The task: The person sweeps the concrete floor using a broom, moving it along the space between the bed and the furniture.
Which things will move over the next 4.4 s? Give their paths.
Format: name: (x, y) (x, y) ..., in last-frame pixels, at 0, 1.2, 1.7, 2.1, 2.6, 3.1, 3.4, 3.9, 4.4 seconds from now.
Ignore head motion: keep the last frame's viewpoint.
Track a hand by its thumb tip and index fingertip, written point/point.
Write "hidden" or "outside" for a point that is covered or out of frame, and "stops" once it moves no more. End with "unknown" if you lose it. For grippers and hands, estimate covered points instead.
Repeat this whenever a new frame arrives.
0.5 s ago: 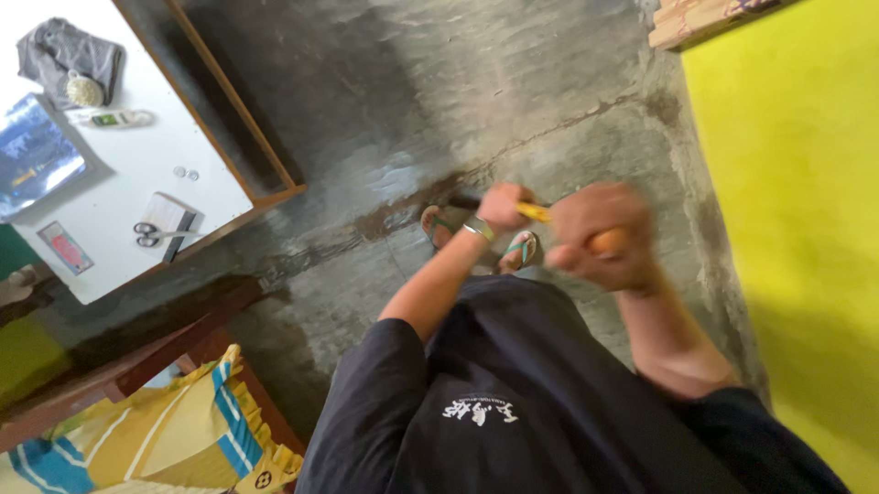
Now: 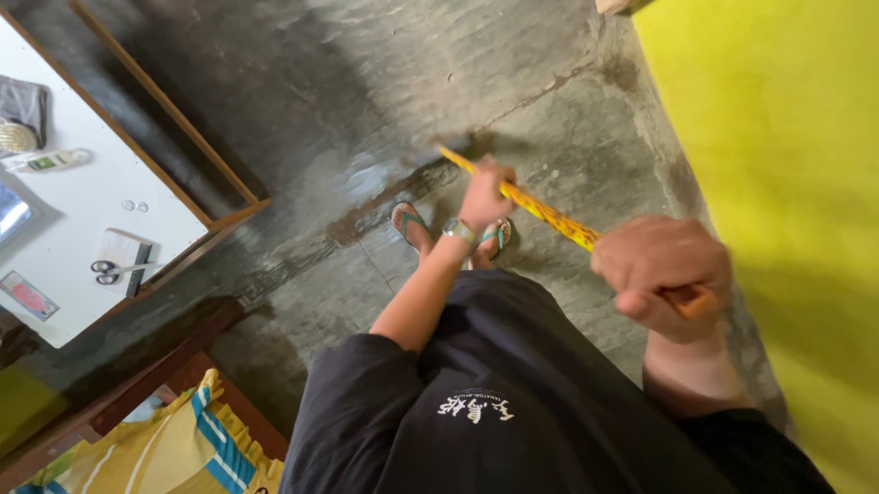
broom with yellow patterned handle: (503, 188) (430, 176) (519, 224) (479, 182) (686, 268) (596, 192) (667, 178) (630, 132) (729, 125)
left hand: (519, 192)/(509, 186) (441, 179)/(440, 177) (528, 225)/(520, 220) (471, 178)/(471, 181) (652, 264)/(647, 252) (556, 184)/(550, 180) (626, 179)/(617, 176) (589, 154)/(589, 143) (677, 161)/(665, 155)
right hand: (611, 306)/(637, 306) (446, 286)/(479, 288) (600, 327)/(615, 326) (535, 302)/(559, 309) outside (694, 298)/(706, 308) (838, 298)/(827, 300) (737, 177)/(763, 195) outside

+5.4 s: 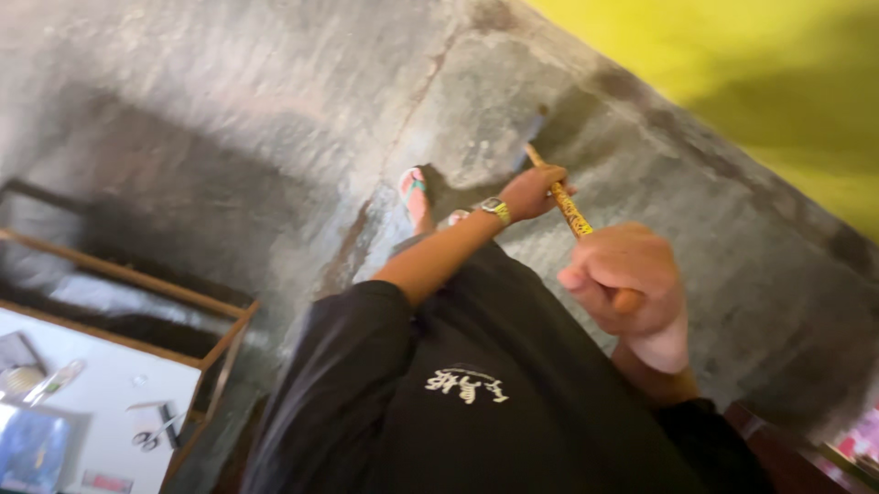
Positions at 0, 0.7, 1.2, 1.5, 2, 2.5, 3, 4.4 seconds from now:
broom with yellow patterned handle: (556, 191) (470, 135) (419, 126) (455, 91) (410, 77) outside outside outside
left hand: (573, 195)/(561, 189) (495, 146)/(485, 138) (435, 135)/(430, 131) (477, 128)/(471, 117) (437, 99)/(433, 94) (546, 22)/(538, 15) outside outside
right hand: (559, 269)/(598, 286) (551, 239)/(559, 244) (439, 200)/(468, 203) (532, 154)/(557, 170) (406, 127)/(446, 121) outside outside outside

